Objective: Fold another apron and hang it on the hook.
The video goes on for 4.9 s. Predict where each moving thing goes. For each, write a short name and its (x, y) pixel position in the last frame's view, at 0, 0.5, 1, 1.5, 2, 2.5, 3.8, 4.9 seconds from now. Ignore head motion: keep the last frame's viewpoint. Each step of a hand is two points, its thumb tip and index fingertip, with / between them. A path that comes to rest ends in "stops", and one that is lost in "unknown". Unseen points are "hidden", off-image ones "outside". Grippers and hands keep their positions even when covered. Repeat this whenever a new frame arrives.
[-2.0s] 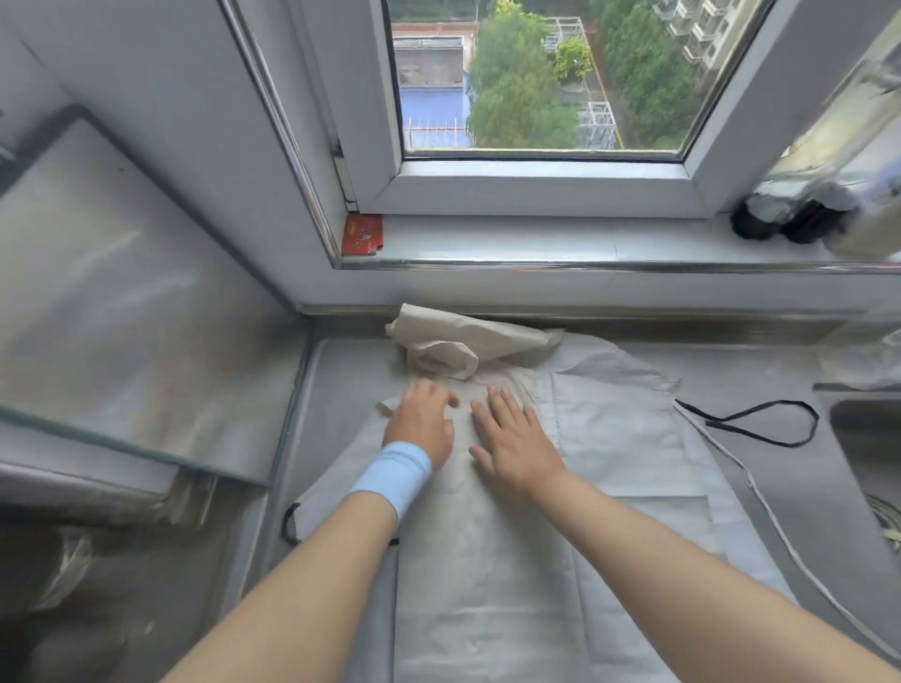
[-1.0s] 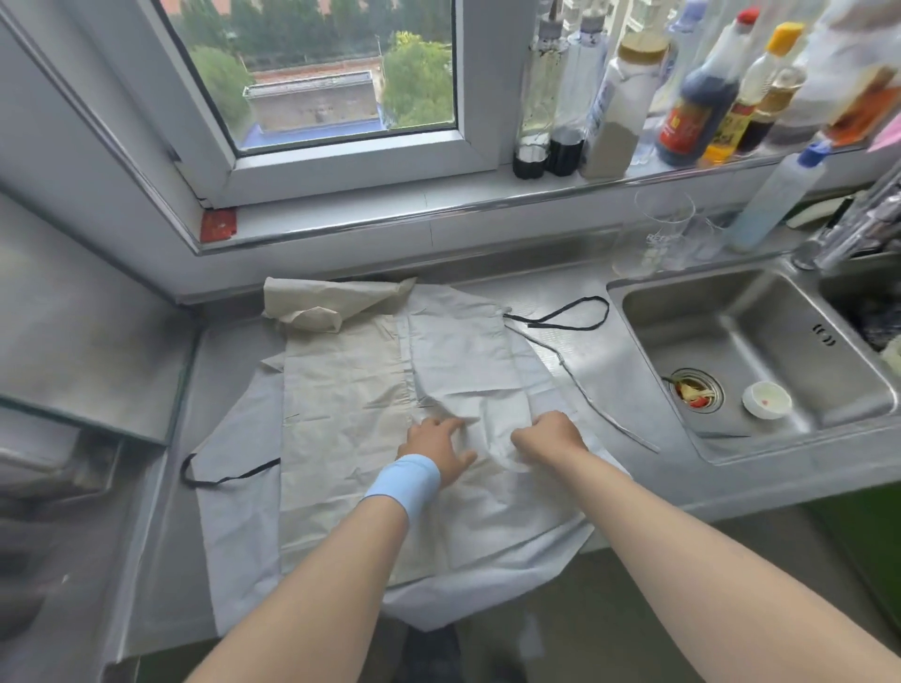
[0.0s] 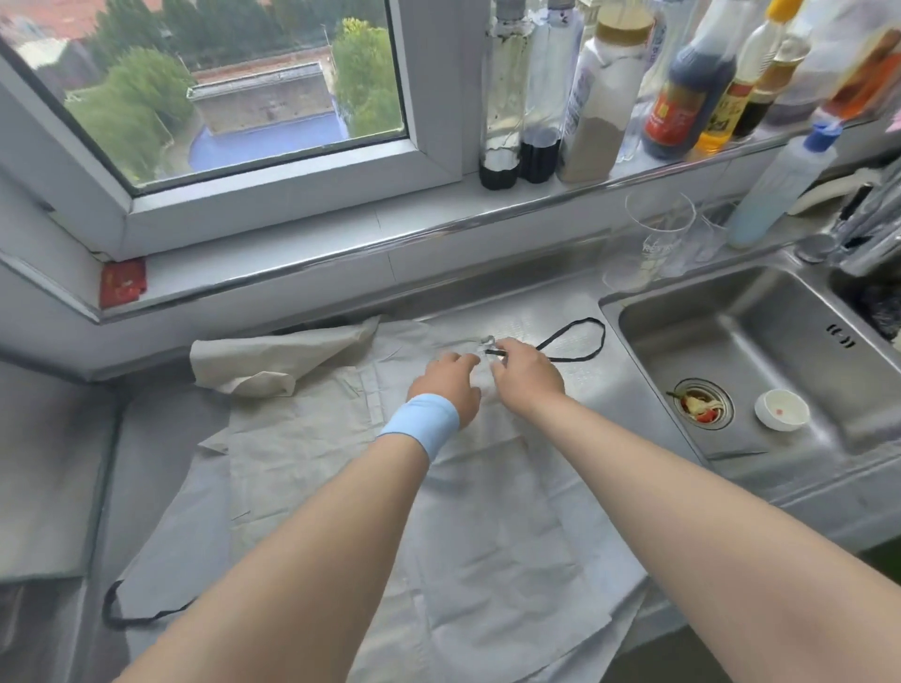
beige apron with cream straps: (422, 500) (420, 480) (421, 453) (404, 463) (402, 507) (404, 495) (411, 535) (318, 542)
left hand: (473, 383)/(474, 353) (451, 339)/(461, 308) (432, 325)/(445, 308) (412, 326)/(445, 299) (376, 437)/(398, 400) (365, 428)/(376, 415) (480, 610)/(472, 537) (274, 602)/(241, 574)
right hand: (497, 358)/(499, 344) (478, 332)/(480, 340) (497, 283)/(496, 270) (415, 302)/(393, 277) (453, 458)/(430, 446) (452, 468)/(436, 434) (549, 556)/(568, 544) (391, 535)/(385, 496)

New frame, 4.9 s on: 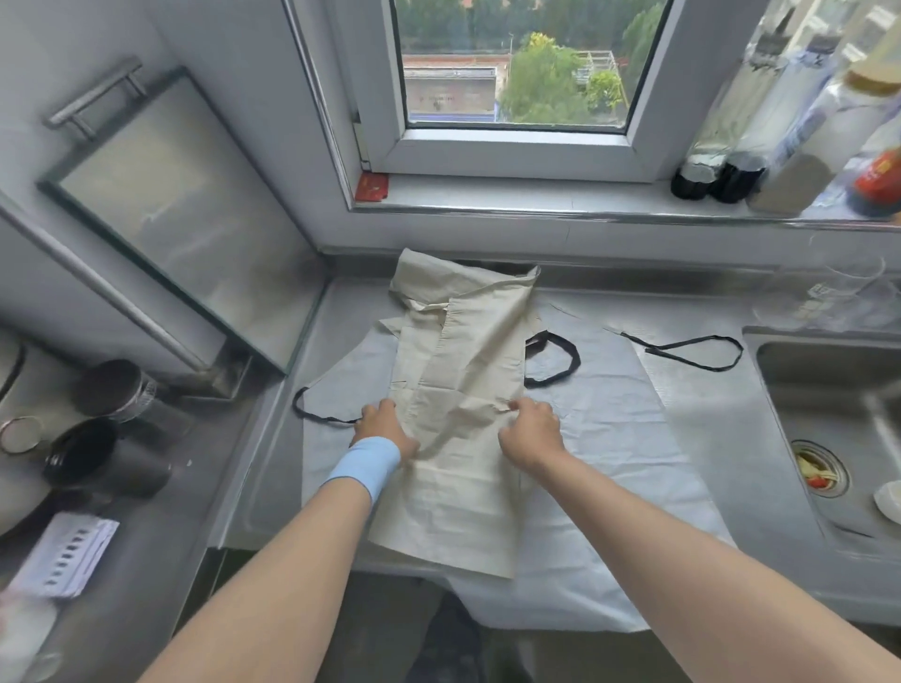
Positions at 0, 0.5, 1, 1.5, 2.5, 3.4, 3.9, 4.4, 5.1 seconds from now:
beige apron with cream straps: (453, 415) (492, 430) (495, 391) (483, 381) (487, 424) (480, 408) (470, 412) (472, 359) (466, 362)
left hand: (413, 441)/(392, 414) (439, 406)/(440, 413) (505, 267)/(505, 262) (495, 258)/(498, 264) (453, 415)/(463, 378) (499, 526)/(508, 469) (463, 468)/(457, 461) (470, 403)/(477, 377) (447, 404)/(450, 368)
right hand: (511, 430)/(511, 405) (516, 396)/(505, 387) (538, 306)/(517, 278) (509, 297)/(512, 288) (521, 420)/(526, 389) (559, 484)/(529, 460) (534, 440)/(550, 451) (525, 338)/(515, 349) (509, 435)/(497, 412)

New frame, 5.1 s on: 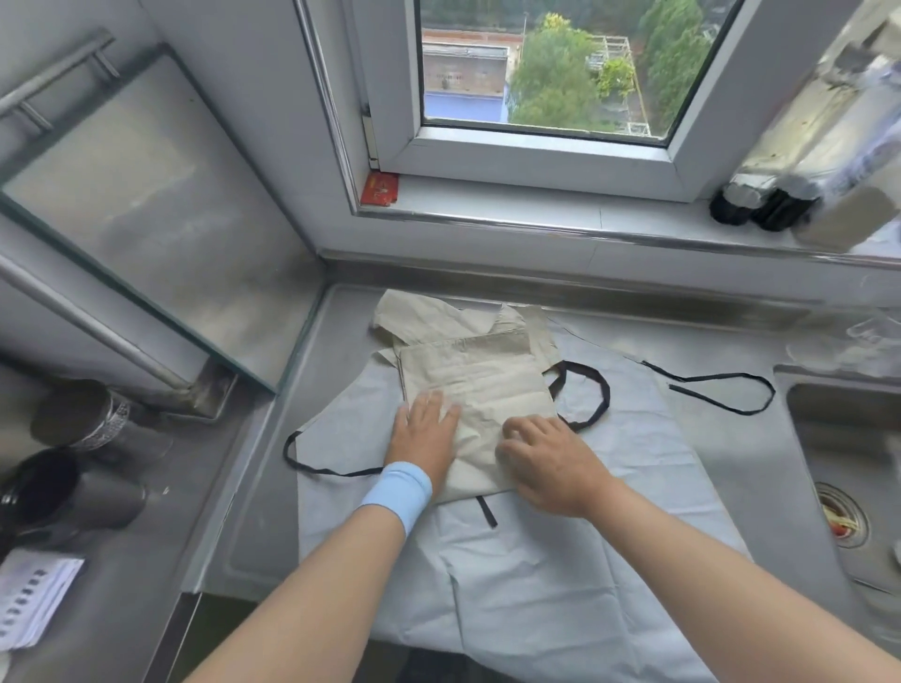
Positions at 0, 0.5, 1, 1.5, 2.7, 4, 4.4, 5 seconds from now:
beige apron with cream straps: (476, 394) (475, 401) (507, 495) (500, 503) (491, 474) (502, 460) (495, 450) (502, 474)
left hand: (453, 441)/(458, 399) (469, 498)/(465, 436) (494, 579)/(491, 538) (416, 413)/(449, 399) (424, 391)/(435, 393) (489, 420)/(492, 413) (496, 565)/(492, 547) (463, 576)/(481, 563)
right hand: (520, 482)/(508, 453) (545, 479)/(533, 467) (541, 541)/(532, 543) (478, 424)/(478, 412) (469, 372)/(468, 377) (523, 421)/(518, 390) (538, 616)/(531, 558) (549, 590)/(558, 564)

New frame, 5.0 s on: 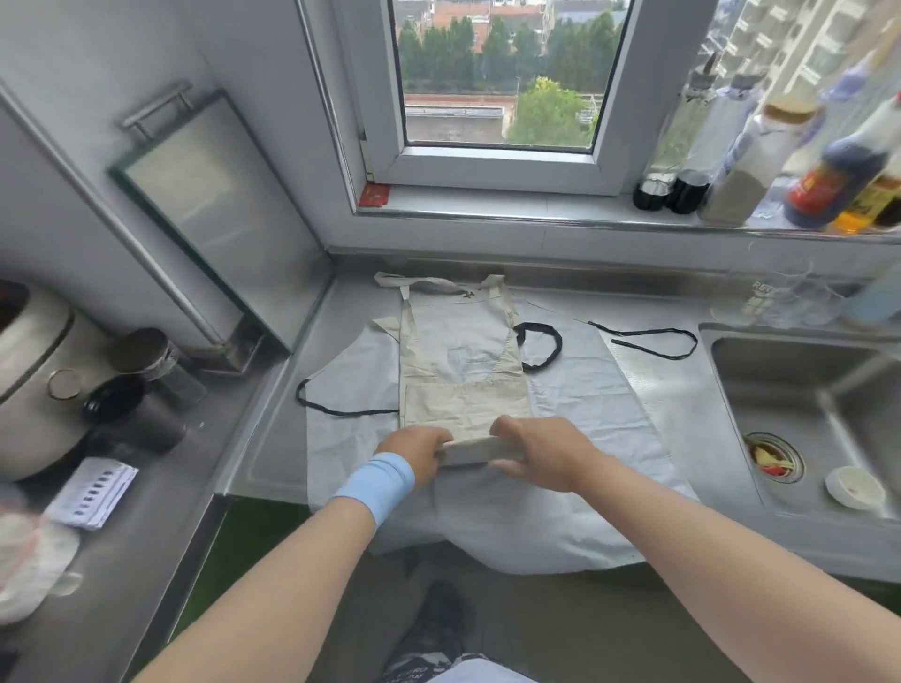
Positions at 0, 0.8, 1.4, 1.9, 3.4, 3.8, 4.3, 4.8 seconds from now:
left hand: (433, 455)/(448, 452) (420, 349)/(413, 356) (455, 371)/(454, 344) (427, 394)/(438, 374) (457, 381)/(461, 372) (426, 382)/(427, 362) (430, 403)/(423, 389) (419, 374)/(413, 367)
right hand: (497, 456)/(505, 443) (489, 343)/(493, 346) (474, 356)/(465, 339) (473, 389)/(470, 373) (483, 354)/(474, 344) (481, 382)/(480, 358) (478, 399)/(485, 392) (488, 368)/(500, 373)

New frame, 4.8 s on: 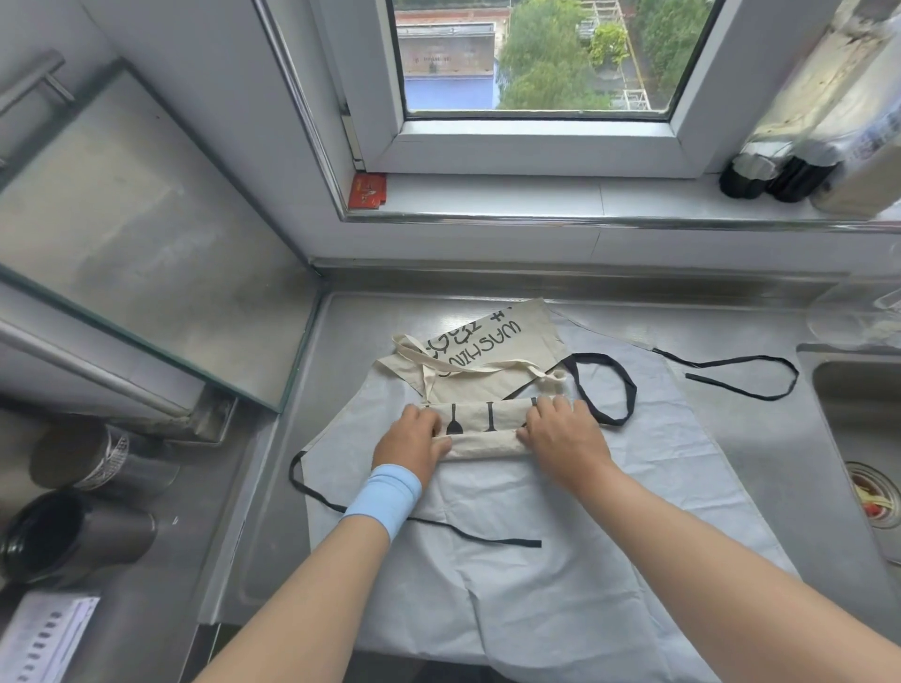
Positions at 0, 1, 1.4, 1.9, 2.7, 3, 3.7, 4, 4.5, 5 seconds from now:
beige apron with cream straps: (484, 430) (479, 405) (491, 401) (489, 391) (448, 356) (444, 393) (450, 418) (447, 370) (384, 295) (348, 309)
left hand: (445, 442)/(436, 432) (447, 404)/(442, 404) (470, 421)/(485, 416) (478, 429)/(481, 397) (449, 404)/(462, 380) (464, 428)/(467, 391) (497, 403)/(496, 355) (492, 414)/(484, 395) (396, 287)/(408, 293) (350, 343)/(397, 320)
right hand: (533, 430)/(549, 435) (515, 395)/(528, 404) (509, 408)/(496, 395) (514, 397)/(510, 399) (504, 346)/(455, 299) (482, 349)/(455, 318) (404, 378)/(417, 362) (413, 335)/(418, 308) (411, 388)/(416, 308) (441, 353)/(399, 349)

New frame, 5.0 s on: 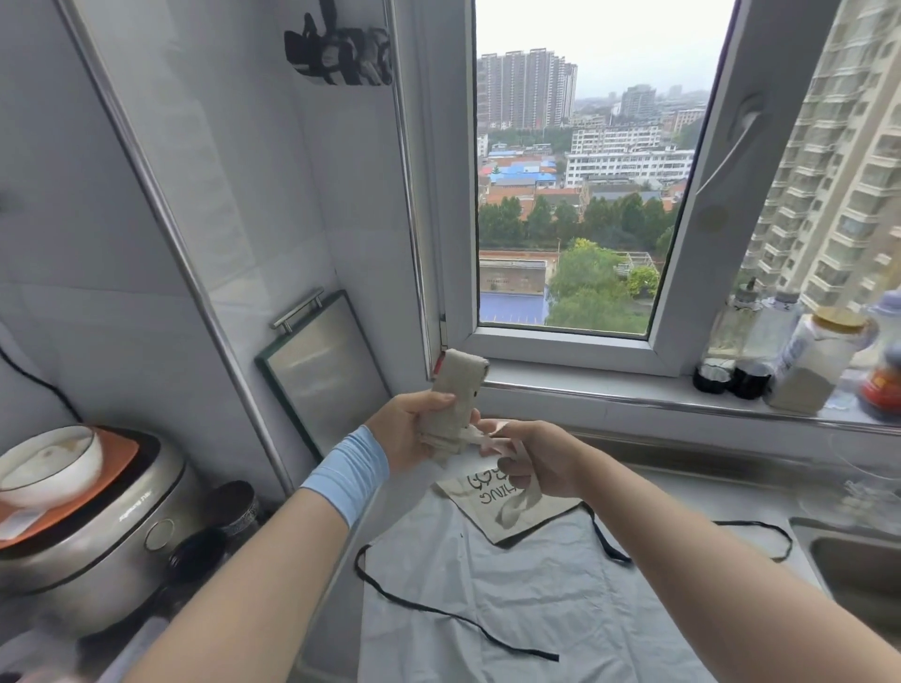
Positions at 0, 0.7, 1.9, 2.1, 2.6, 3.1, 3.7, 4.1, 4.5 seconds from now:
beige apron with cream straps: (453, 401) (441, 479) (485, 565) (485, 574) (483, 579) (482, 578) (495, 556) (504, 516) (475, 431)
left hand: (460, 406)/(477, 404) (454, 481)/(446, 486) (473, 569)/(485, 559) (471, 570)/(481, 565) (473, 577)/(479, 579) (475, 560)/(476, 557) (494, 549)/(485, 531) (511, 495)/(509, 491) (454, 390)/(460, 400)
right hand: (492, 437)/(470, 433) (496, 446)/(502, 451) (500, 565)/(498, 572) (495, 570)/(492, 572) (482, 569)/(487, 572) (494, 577)/(487, 564) (486, 514)/(487, 525) (488, 458)/(496, 469) (457, 377)/(467, 392)

